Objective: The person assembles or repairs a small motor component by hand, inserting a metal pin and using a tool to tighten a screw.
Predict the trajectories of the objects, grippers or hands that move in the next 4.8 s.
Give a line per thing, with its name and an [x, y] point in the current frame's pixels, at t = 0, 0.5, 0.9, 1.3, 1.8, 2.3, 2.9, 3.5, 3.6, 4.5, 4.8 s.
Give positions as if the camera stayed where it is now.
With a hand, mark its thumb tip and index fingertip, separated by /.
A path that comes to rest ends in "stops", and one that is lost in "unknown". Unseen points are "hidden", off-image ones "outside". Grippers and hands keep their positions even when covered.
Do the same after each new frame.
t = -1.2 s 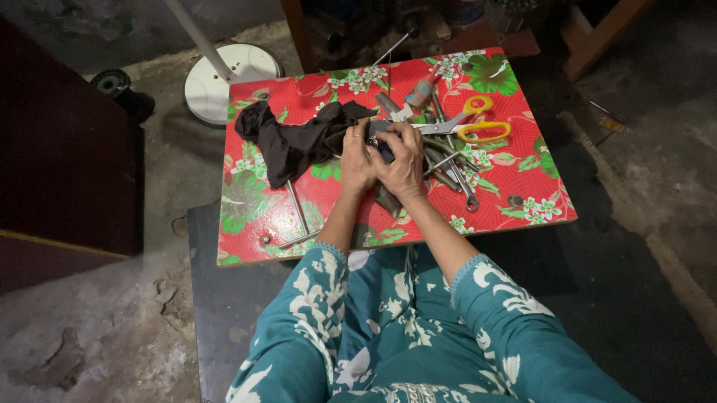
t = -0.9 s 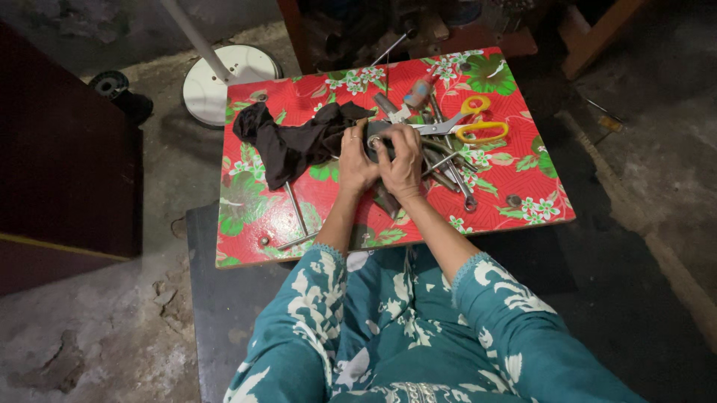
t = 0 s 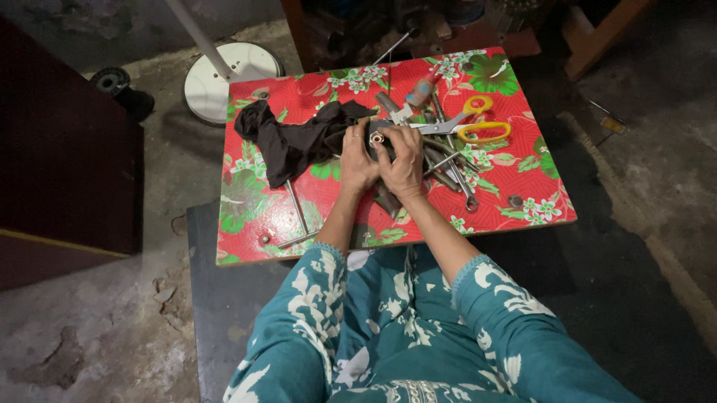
left hand: [379, 141]/[366, 117] [376, 144]/[365, 116] [376, 144]/[368, 119] [372, 148]/[368, 119] [382, 144]/[369, 120] [385, 145]/[370, 118] [387, 151]/[368, 118] [388, 151]/[366, 119] [388, 153]/[366, 119] [393, 158]/[366, 119] [397, 156]/[365, 119]
right hand: [377, 144]/[382, 130] [372, 145]/[386, 136] [373, 146]/[385, 136] [372, 147]/[391, 127] [375, 143]/[390, 142] [377, 130]/[381, 127] [387, 150]/[392, 124] [391, 151]/[386, 139] [393, 150]/[390, 145] [398, 151]/[394, 145] [406, 146]/[415, 127]

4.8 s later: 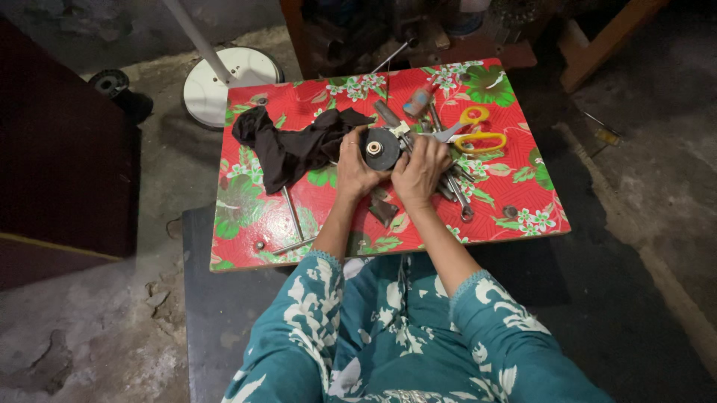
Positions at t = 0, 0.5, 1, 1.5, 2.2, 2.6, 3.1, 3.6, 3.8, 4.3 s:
metal wrench with white head: [404, 135] [410, 135] [389, 145] [395, 139] [387, 154] [395, 148] [395, 141] [397, 148] [394, 143] [393, 139]
right hand: [404, 154]/[413, 136] [419, 152]/[419, 137] [402, 148]/[399, 140] [409, 138]/[401, 129] [400, 158]/[396, 155] [406, 151]/[404, 142] [408, 139]/[402, 131] [407, 152]/[406, 146] [405, 144]/[404, 136] [404, 138]/[398, 131]

